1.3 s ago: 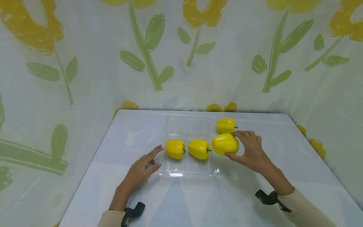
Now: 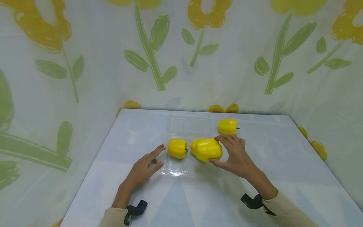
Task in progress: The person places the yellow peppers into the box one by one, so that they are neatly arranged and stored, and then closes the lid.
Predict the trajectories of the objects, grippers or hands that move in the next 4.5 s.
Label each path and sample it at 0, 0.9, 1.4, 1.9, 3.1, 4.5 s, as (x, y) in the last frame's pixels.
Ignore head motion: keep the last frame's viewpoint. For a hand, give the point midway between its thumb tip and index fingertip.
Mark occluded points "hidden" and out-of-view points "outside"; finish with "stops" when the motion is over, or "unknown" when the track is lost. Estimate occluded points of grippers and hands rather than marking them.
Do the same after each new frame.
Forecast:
yellow bell pepper: (209, 150) (193, 156) (184, 158) (180, 160) (179, 161) (178, 162)
right hand: (211, 151) (194, 157) (186, 159) (182, 160) stops

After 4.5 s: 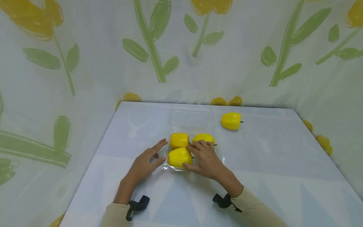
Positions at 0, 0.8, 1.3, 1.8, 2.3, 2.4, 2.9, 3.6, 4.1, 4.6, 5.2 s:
right hand: (183, 157) (191, 154) (209, 141) (219, 134) (228, 127) (229, 127) (234, 123) (236, 120) stops

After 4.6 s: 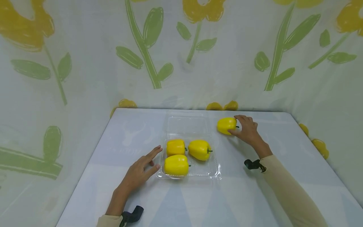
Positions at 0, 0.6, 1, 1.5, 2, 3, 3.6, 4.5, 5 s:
yellow bell pepper: (227, 126) (227, 126) (228, 128) (231, 131) (232, 135) (226, 146) (218, 152) (207, 159) (204, 163)
right hand: (231, 124) (231, 125) (233, 126) (236, 130) (238, 134) (231, 146) (223, 152) (212, 159) (208, 163)

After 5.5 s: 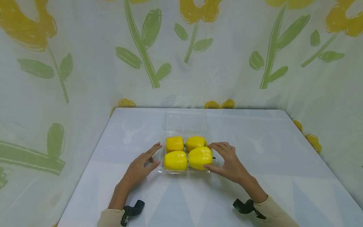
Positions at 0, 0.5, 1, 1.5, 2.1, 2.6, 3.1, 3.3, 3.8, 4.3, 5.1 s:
right hand: (205, 158) (204, 158) (204, 158) (204, 158) (205, 160) (204, 160) (204, 160) (204, 160) (210, 154) (217, 147) (215, 140)

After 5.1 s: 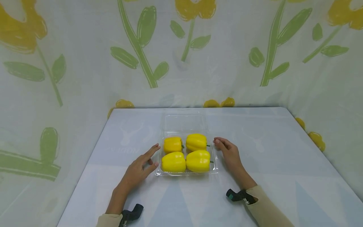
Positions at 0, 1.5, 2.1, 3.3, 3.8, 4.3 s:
right hand: (214, 140) (209, 128) (208, 126) (209, 126) (210, 128) (211, 131)

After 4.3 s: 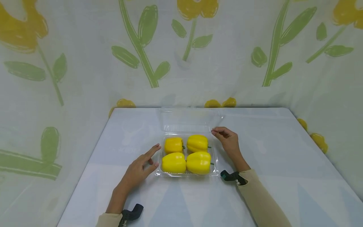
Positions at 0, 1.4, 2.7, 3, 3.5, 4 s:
clear plastic box with hinged lid: (188, 146) (187, 154) stops
right hand: (213, 132) (215, 138) (219, 140) (219, 149) (220, 157) (219, 167)

